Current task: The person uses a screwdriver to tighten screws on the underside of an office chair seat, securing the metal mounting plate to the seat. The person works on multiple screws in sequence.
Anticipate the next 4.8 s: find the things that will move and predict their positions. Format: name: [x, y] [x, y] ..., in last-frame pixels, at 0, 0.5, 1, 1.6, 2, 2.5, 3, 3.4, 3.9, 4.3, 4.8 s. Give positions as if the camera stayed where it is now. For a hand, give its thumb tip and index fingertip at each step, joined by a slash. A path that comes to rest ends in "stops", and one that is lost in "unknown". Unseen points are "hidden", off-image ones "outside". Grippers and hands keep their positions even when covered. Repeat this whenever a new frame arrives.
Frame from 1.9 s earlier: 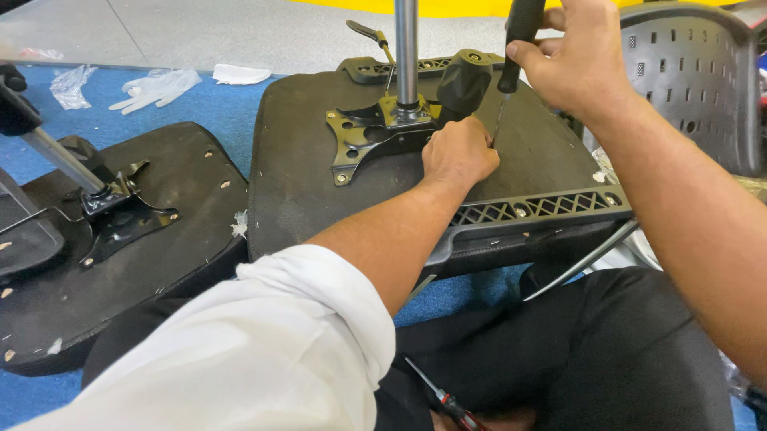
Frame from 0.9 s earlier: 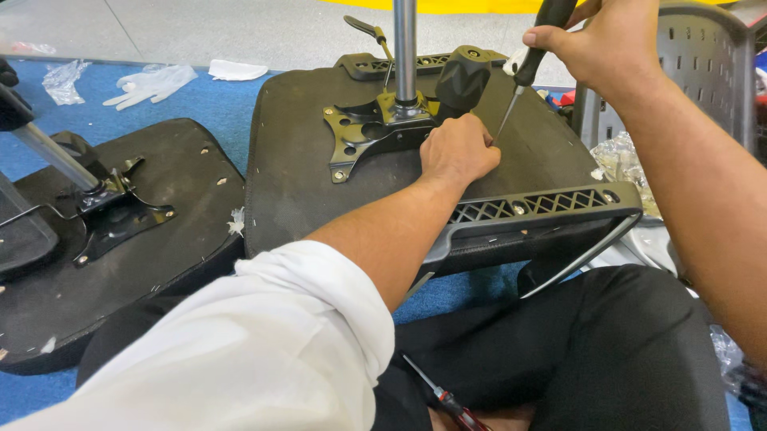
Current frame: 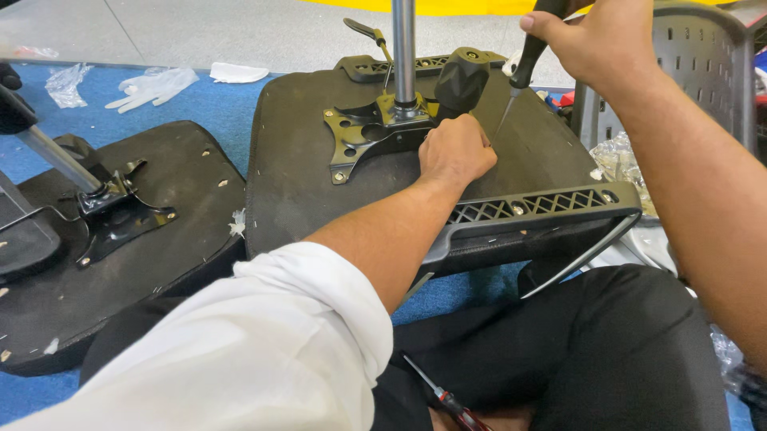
right hand: [532, 25]/[550, 10] [531, 29]/[555, 6] [525, 27]/[545, 11] [528, 17]/[548, 11] [535, 8]/[541, 5] [543, 12]/[552, 9] [536, 16]/outside [536, 18]/[539, 4] [518, 21]/[528, 15] [512, 30]/[533, 21] [522, 19]/[545, 11]

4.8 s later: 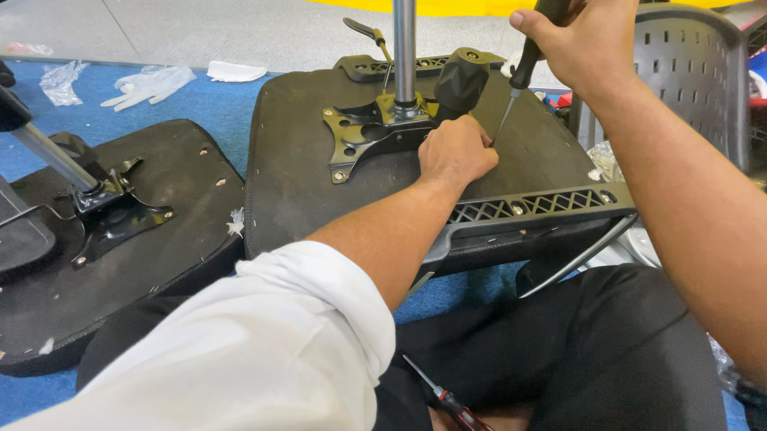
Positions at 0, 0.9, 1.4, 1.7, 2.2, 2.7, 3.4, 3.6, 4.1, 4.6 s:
black-handled screwdriver: [526, 66] [531, 67] [526, 68] [516, 67] [525, 69] [580, 66] [646, 273] [615, 365] [537, 286] [552, 202]
black office chair seat with lattice armrests: [410, 158] [410, 158] [410, 158] [410, 158] [410, 158] [410, 158] [410, 158] [426, 184] [416, 167] [401, 157]
left hand: [486, 155]/[486, 144] [485, 154]/[485, 144] [487, 153]/[483, 144] [485, 152]/[484, 143] [488, 151]/[482, 142] [483, 153]/[486, 148] [303, 168]/[275, 147] [270, 164]/[263, 173] [275, 172]/[287, 176] [304, 191]/[303, 191]
right hand: [521, 19]/[544, 12] [540, 17]/[552, 2] [539, 15]/[541, 6] [514, 20]/[536, 13] [521, 38]/[546, 12] [595, 41]/[632, 16] [630, 270]/[645, 253] [534, 283]/[549, 311] [514, 232]/[524, 235] [532, 144]/[544, 150]

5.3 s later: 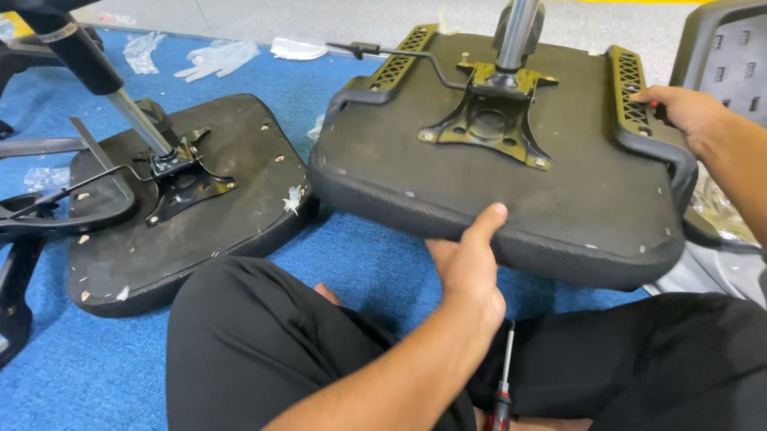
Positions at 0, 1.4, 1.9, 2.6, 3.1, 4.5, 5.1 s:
black-handled screwdriver: hidden [554, 130] [533, 120] [462, 114] [462, 108] [461, 113] [452, 113]
black office chair seat with lattice armrests: [497, 144] [491, 194] stops
left hand: [499, 208]/[447, 203] [396, 253]/[361, 208] [432, 201]/[430, 192] [430, 210]/[426, 195] stops
right hand: [634, 96]/[630, 103] [536, 46]/[544, 51] [531, 20]/[532, 35] [485, 15]/[468, 48] [473, 8]/[464, 28] [472, 4]/[470, 31] [463, 34]/[459, 5]

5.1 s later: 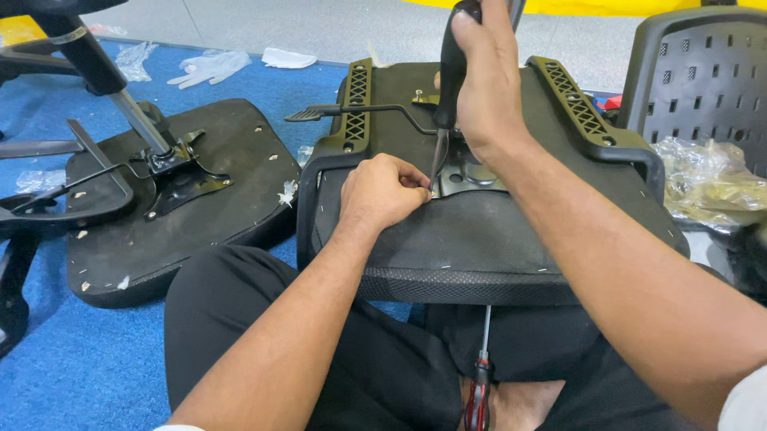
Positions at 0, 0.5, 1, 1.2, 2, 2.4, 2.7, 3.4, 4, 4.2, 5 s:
right hand: [459, 21]/outside [440, 49]/outside [447, 39]/outside [455, 45]/[452, 1] [457, 51]/outside [449, 56]/outside [445, 57]/outside [457, 52]/[465, 9] [452, 66]/[473, 24] [456, 62]/[473, 35] [455, 68]/[482, 9]

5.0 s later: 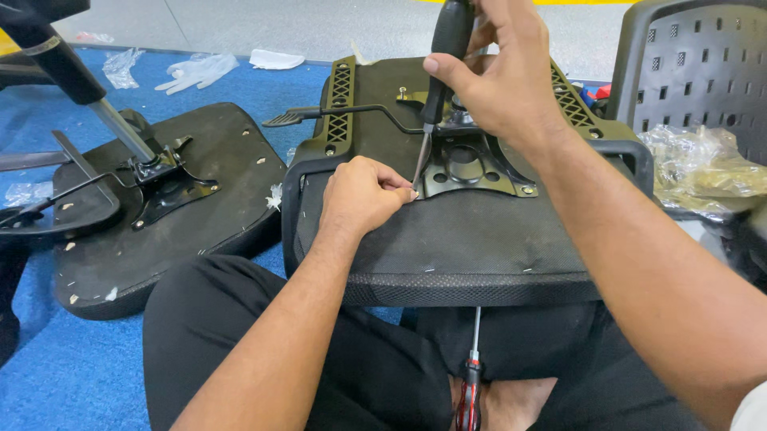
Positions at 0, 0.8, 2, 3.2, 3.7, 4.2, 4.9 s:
right hand: [429, 64]/[452, 3] [440, 53]/[446, 3] [420, 76]/[436, 4] [436, 74]/outside [430, 68]/outside [419, 81]/outside [415, 81]/outside

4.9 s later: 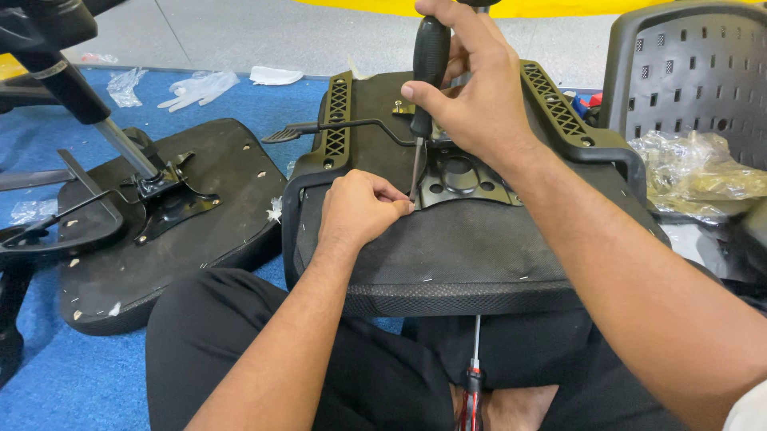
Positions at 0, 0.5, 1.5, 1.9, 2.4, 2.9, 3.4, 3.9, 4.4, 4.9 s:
right hand: [409, 94]/[422, 9] [415, 108]/[417, 14] [429, 74]/[435, 9] [425, 79]/[448, 20] [407, 88]/[417, 14] [430, 72]/[432, 16] [419, 80]/[415, 7] [426, 82]/[443, 19] [420, 90]/[435, 19] [419, 89]/[442, 19]

